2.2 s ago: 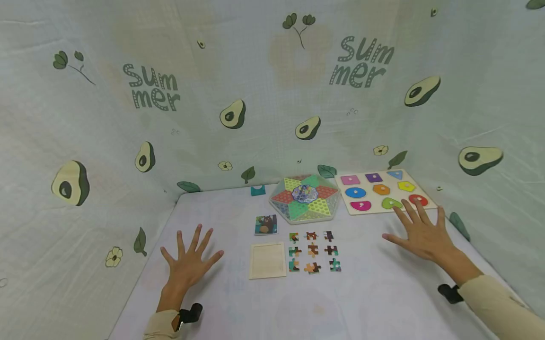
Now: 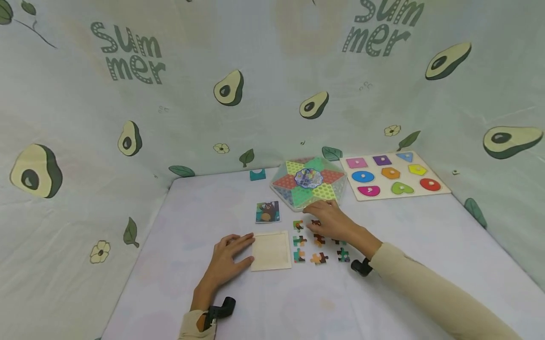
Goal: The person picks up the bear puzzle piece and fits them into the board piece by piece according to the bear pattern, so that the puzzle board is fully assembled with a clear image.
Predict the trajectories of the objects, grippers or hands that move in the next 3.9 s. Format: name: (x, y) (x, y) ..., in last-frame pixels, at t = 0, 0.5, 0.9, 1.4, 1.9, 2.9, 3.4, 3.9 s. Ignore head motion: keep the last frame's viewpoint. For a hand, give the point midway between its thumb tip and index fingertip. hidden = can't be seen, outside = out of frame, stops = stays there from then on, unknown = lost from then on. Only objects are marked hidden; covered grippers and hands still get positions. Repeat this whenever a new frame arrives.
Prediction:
olive green and brown corner puzzle piece: (298, 225) (298, 225) (297, 224) (298, 224) (295, 220) (283, 225) (278, 228) (273, 232)
right hand: (307, 221) (301, 223) (300, 226) (300, 226) (297, 225) (285, 230) (279, 233) (274, 237)

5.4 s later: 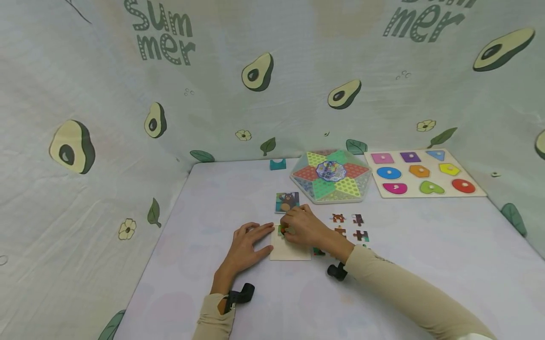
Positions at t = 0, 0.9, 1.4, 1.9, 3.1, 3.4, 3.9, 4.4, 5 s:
reddish-brown bear face puzzle piece: (338, 218) (338, 218) (338, 218) (338, 218) (338, 217) (338, 215) (334, 214) (330, 214) (324, 215)
right hand: (285, 233) (281, 235) (298, 225) (335, 218) (342, 220) (341, 219) (337, 218) (333, 219) (326, 220)

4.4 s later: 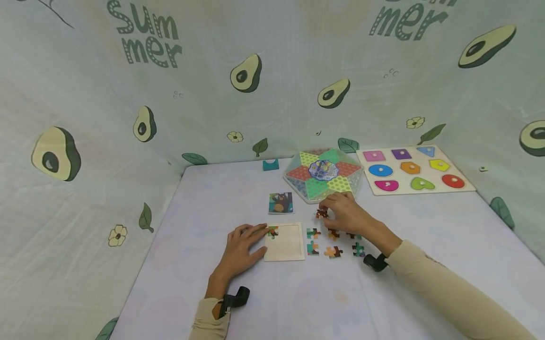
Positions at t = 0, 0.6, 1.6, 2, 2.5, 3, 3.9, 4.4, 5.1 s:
reddish-brown bear face puzzle piece: (322, 213) (315, 215) (304, 220) (299, 221) (294, 223) (289, 225) (284, 226) (282, 227) (281, 229)
right hand: (325, 218) (318, 219) (306, 224) (301, 226) (296, 228) (291, 229) (286, 231) (283, 232) (283, 235)

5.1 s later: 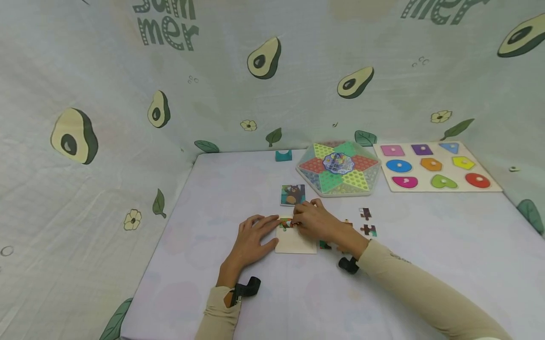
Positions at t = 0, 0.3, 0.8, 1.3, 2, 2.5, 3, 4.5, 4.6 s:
dark purple-brown corner puzzle piece: (365, 213) (365, 213) (365, 213) (365, 213) (365, 213) (369, 215) (367, 213) (348, 210) (346, 210)
right hand: (296, 229) (297, 228) (325, 216) (353, 213) (373, 213) (374, 216) (371, 214) (351, 211) (350, 212)

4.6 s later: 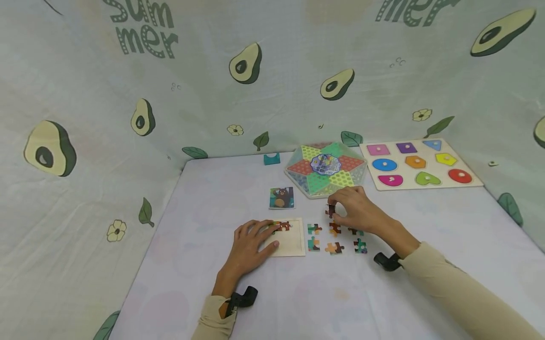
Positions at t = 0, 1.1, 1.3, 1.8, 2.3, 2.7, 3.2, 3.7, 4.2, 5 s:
dark purple-brown corner puzzle piece: (330, 211) (304, 219) (302, 219) (298, 221) (295, 222) stops
right hand: (335, 213) (305, 220) (304, 222) (299, 224) (295, 226) (294, 226) (294, 229) (294, 231) (296, 229) (335, 224)

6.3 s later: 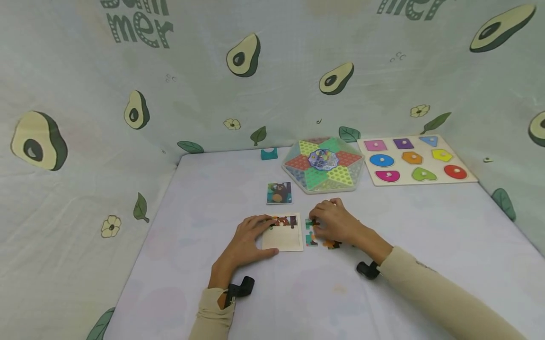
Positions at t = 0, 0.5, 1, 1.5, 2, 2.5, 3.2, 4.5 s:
teal and brown edge puzzle piece: (311, 224) (310, 222) (296, 223) (286, 225) (278, 226) (273, 229) stops
right hand: (315, 227) (314, 225) (300, 227) (289, 228) (282, 230) (277, 230) (275, 233) (288, 227)

